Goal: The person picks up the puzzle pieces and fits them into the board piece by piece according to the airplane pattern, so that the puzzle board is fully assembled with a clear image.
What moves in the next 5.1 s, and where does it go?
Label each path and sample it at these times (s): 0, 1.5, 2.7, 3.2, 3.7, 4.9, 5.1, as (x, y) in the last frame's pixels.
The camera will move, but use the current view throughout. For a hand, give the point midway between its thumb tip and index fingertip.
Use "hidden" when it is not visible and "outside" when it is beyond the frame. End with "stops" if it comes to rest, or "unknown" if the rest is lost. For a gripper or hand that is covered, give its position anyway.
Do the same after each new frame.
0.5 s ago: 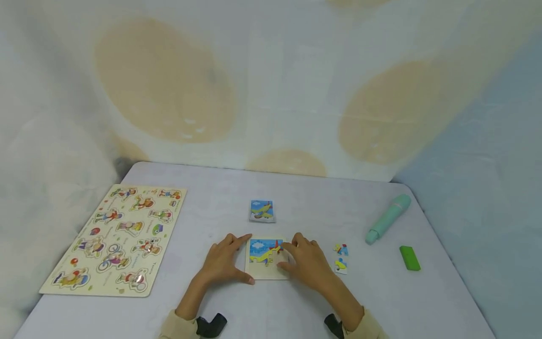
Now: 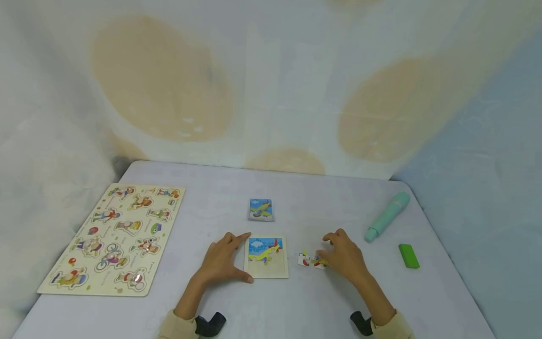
blue jigsaw piece with airplane tail detail: hidden (343, 245) (280, 253) stops
right hand: (321, 248) (340, 247) (280, 256) (275, 259) (275, 266) (303, 258) (303, 258)

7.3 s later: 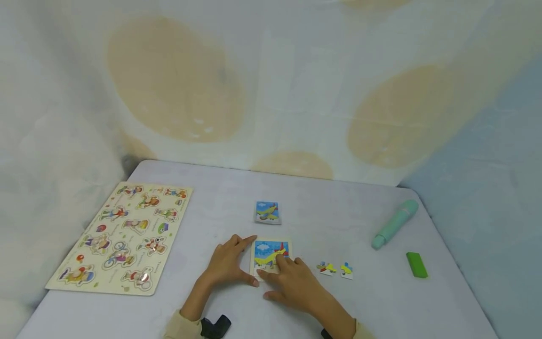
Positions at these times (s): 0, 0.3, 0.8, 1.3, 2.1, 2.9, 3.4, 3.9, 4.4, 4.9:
yellow and red airplane body jigsaw piece: (327, 268) (327, 268) (326, 268) (326, 268) (320, 264) (280, 267) (271, 270) stops
right hand: (261, 284) (263, 281) (310, 267) (328, 272) (320, 268) (282, 272) (274, 272) (272, 285) (272, 286) (306, 272)

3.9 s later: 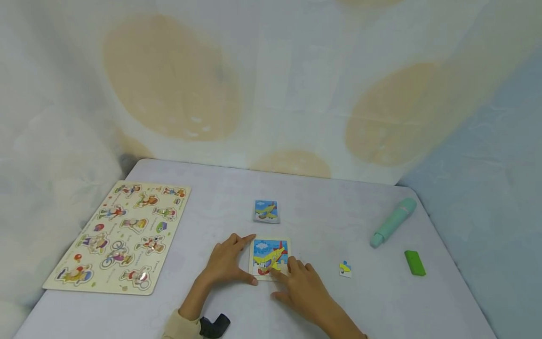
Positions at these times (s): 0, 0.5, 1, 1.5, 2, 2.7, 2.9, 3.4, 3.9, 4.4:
white jigsaw piece with yellow wing tip: (346, 269) (346, 269) (346, 269) (346, 269) (346, 268) (346, 269) (346, 269) (329, 266) (301, 266) (284, 268)
right hand: (271, 283) (271, 285) (305, 270) (335, 267) (345, 269) (346, 270) (346, 270) (329, 267) (300, 267) (285, 267)

